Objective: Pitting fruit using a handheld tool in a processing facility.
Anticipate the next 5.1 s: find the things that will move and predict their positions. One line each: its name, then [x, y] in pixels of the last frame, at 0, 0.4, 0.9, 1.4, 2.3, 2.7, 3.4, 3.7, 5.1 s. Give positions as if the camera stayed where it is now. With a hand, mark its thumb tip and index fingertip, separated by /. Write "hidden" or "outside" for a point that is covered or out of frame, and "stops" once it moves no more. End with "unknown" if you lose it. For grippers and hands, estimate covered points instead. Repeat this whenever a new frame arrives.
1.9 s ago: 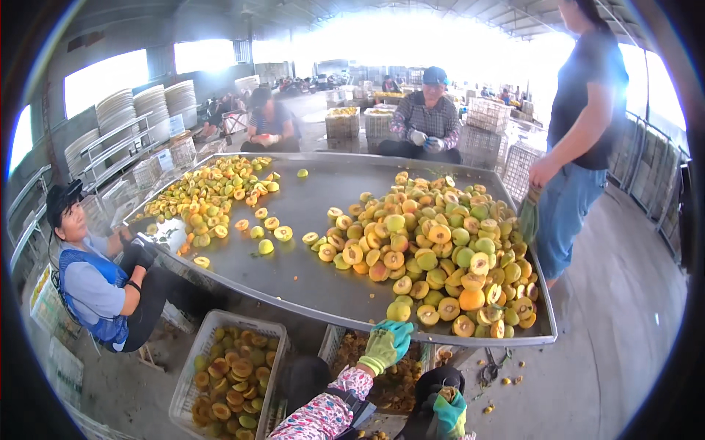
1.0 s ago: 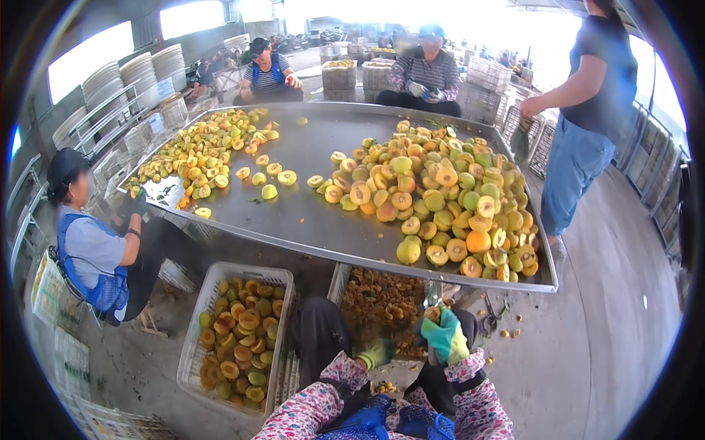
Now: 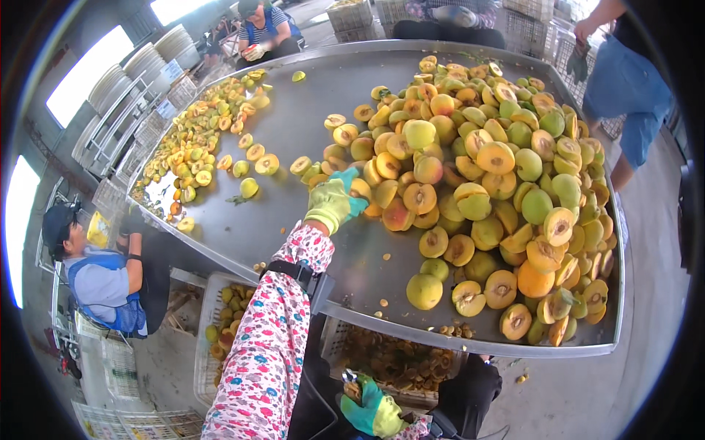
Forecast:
metal loop pitting tool with wrapped handle: [351, 386] [375, 367] [372, 386] [370, 381] [384, 390] [373, 401] [396, 380] [396, 385] [379, 410]
yellow peach half: hidden [341, 307] [357, 375] [365, 378] [381, 383] [370, 395] [389, 382] hidden [378, 398]
left hand: [362, 204]/[356, 176] [340, 300]/[352, 279] [332, 363]/[365, 336] [349, 371]/[369, 342] [377, 366]/[385, 357] [357, 390]/[376, 373] [395, 353]/[412, 358] [390, 366]/[405, 359] [369, 383]/[396, 379]
right hand: [344, 406]/[346, 389] [369, 383]/[374, 357] [365, 401]/[381, 378] [364, 406]/[378, 389] [376, 414]/[385, 399] [371, 426]/[380, 407] [384, 404]/[396, 387] [382, 409]/[393, 386] [372, 429]/[386, 413]

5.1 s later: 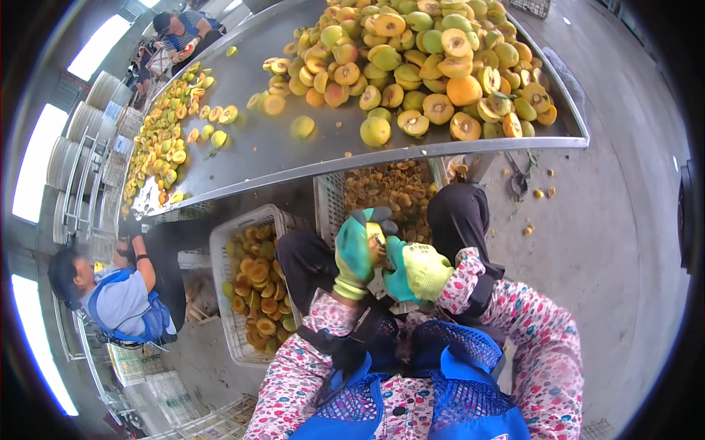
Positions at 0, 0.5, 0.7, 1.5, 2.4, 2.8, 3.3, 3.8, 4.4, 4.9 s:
metal loop pitting tool with wrapped handle: [381, 253] [376, 203] [389, 215] [371, 228] [363, 249] [360, 243] [380, 240] [388, 245] [400, 241] [401, 241]
yellow peach half: [373, 238] [352, 212] [341, 203] [349, 223] [351, 242] [351, 236] [354, 240] [366, 246] [370, 247] [378, 245]
left hand: [355, 219]/[381, 214] [342, 204]/[351, 189] [328, 199]/[328, 178] [327, 219]/[337, 205] [338, 227]/[350, 214] [329, 217]/[351, 208] [345, 223]/[353, 207] [350, 235]/[365, 219] [352, 234]/[367, 216] [362, 232]/[379, 217]
right hand: [383, 276]/[391, 258] [375, 228]/[377, 218] [375, 227]/[376, 214] [366, 251]/[376, 234] [375, 276]/[376, 255] [376, 272]/[377, 255] [374, 262]/[379, 252] [389, 276]/[384, 278] [391, 266]/[402, 263] [392, 266]/[397, 262]

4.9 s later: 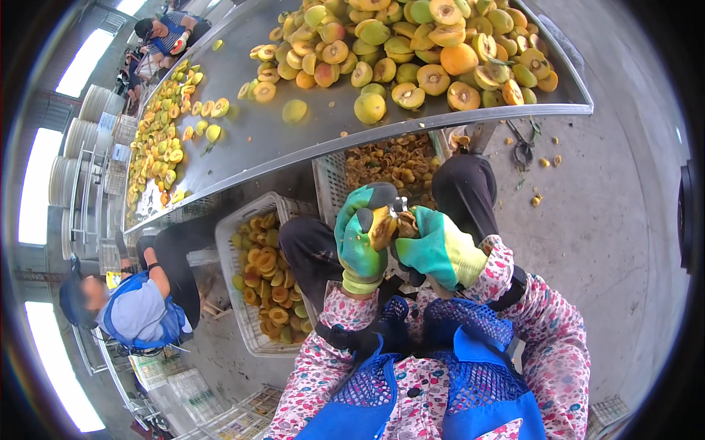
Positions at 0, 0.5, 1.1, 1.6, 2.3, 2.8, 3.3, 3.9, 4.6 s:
metal loop pitting tool with wrapped handle: [404, 220] [394, 230] [389, 223] [384, 231] [392, 228] [383, 233] [369, 229] [426, 194] [415, 179]
yellow peach half: [381, 227] [381, 227] [383, 214] [375, 221] [379, 219] [378, 219] [350, 218] [234, 227] hidden
yellow-green peach half: [370, 108] [370, 108] [370, 108] [370, 108] [370, 108] [370, 108] [370, 108] [370, 108] [336, 135]
left hand: [363, 214]/[380, 197] [355, 211]/[384, 196] [362, 193]/[387, 188] [360, 194]/[391, 193] [376, 192]/[390, 189] [363, 195]/[387, 187] [321, 194]/[357, 183] [259, 191]/[252, 185] [313, 135]/[334, 115]
right hand: [397, 247]/[402, 243] [407, 264]/[409, 245] [398, 255]/[399, 232] [386, 259]/[388, 262] [387, 254]/[386, 260] [384, 256]/[383, 263] [369, 247]/[371, 247] [422, 212]/[424, 216] [410, 199]/[411, 186]

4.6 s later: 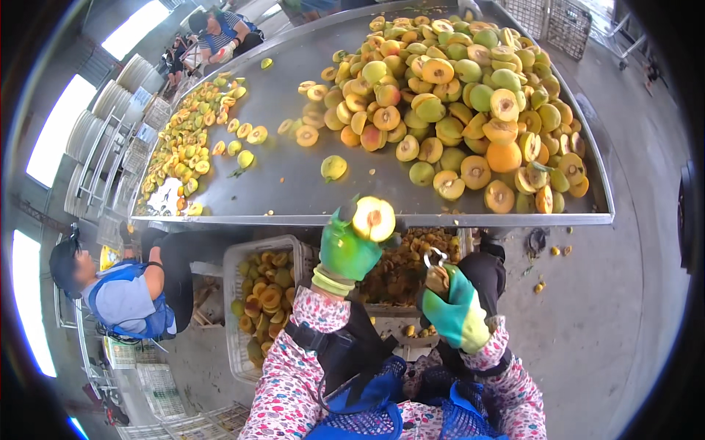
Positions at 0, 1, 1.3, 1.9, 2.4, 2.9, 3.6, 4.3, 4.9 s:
metal loop pitting tool with wrapped handle: [436, 274] [396, 279] [397, 286] [407, 305] [405, 307] [417, 309] [414, 312] [419, 317] [425, 310]
yellow-green peach half: [373, 219] [393, 270] [392, 271] [396, 292] [399, 296] [413, 307] [408, 297] stops
left hand: [351, 213]/[375, 194] [382, 252]/[396, 244] [378, 250]/[391, 255] [394, 263]/[409, 263] [406, 278]/[411, 279] [406, 276]/[411, 266] [403, 274]/[416, 268] [407, 273]/[420, 276] [399, 262]/[424, 264]
right hand: [428, 292]/[431, 279] [405, 310]/[410, 283] [396, 313]/[403, 294] [399, 328]/[403, 318] [407, 331]/[415, 316] [408, 346]/[412, 321] [406, 334]/[405, 330] [414, 348]/[418, 341] [415, 334]/[410, 325]

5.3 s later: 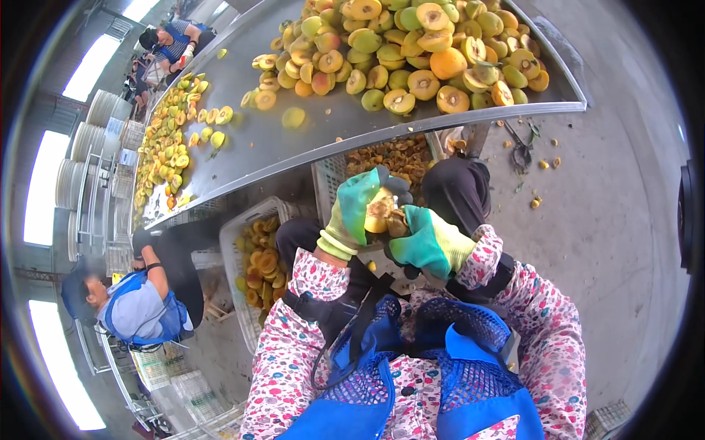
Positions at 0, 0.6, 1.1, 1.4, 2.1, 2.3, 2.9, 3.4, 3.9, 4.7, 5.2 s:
metal loop pitting tool with wrapped handle: [395, 221] [394, 223] [402, 223] [404, 223] [377, 212] [381, 215] [414, 188] [390, 226] [389, 225] [389, 232] [401, 231]
yellow-green peach half: [379, 210] [389, 210] [393, 215] [391, 215] [367, 205] [371, 206] [358, 207] [371, 220] [375, 224] [380, 219] [397, 220]
left hand: [372, 169]/[397, 177] [404, 199]/[401, 194] [385, 185]/[401, 188] [406, 199]/[411, 194] [348, 191]/[358, 181] [361, 194]/[363, 182] [339, 203]/[360, 188] [347, 205]/[359, 196] [350, 214]/[370, 193] [355, 204]/[378, 197] [407, 197]/[410, 201]
right hand: [395, 245]/[395, 236] [402, 242]/[405, 237] [402, 256]/[396, 255] [399, 250]/[392, 242] [393, 239]/[386, 218] [392, 243]/[391, 221] [398, 210]/[398, 203] [391, 250]/[400, 231] [396, 255]/[404, 234] [394, 269]/[396, 243] [401, 260]/[411, 243]

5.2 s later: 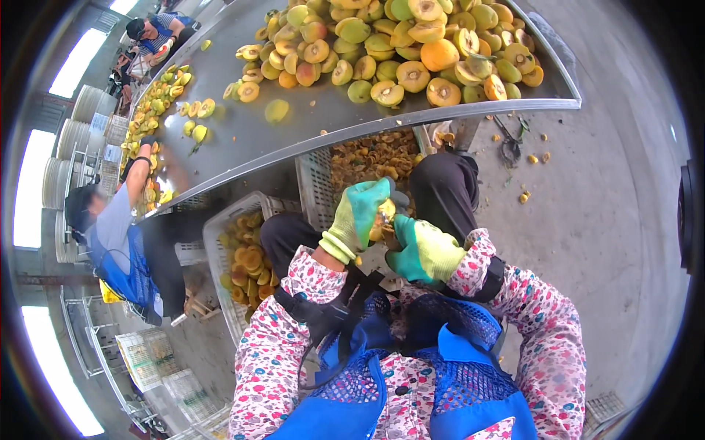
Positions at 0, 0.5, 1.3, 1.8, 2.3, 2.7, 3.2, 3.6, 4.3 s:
metal loop pitting tool with wrapped handle: [388, 229] [390, 236] [379, 215] [400, 220] [441, 197] [468, 195] [469, 192] [443, 203] [444, 210]
yellow-green peach half: [383, 217] [381, 226] [334, 216] [304, 240] hidden hidden hidden hidden hidden
left hand: [395, 193]/[397, 197] [392, 201]/[404, 209] [303, 196]/[338, 185] [276, 227]/[285, 217] [253, 263]/[241, 264] [275, 254]/[252, 265] [277, 277]/[262, 270] [278, 293]/[275, 293] [266, 113]/[284, 102]
right hand: [388, 259]/[399, 241] [392, 267]/[388, 264] [366, 246]/[366, 240] [396, 238]/[395, 226] [445, 217]/[440, 216] [470, 208]/[468, 217] [463, 220]/[472, 216] [441, 220]/[436, 213] [443, 240]/[441, 224]

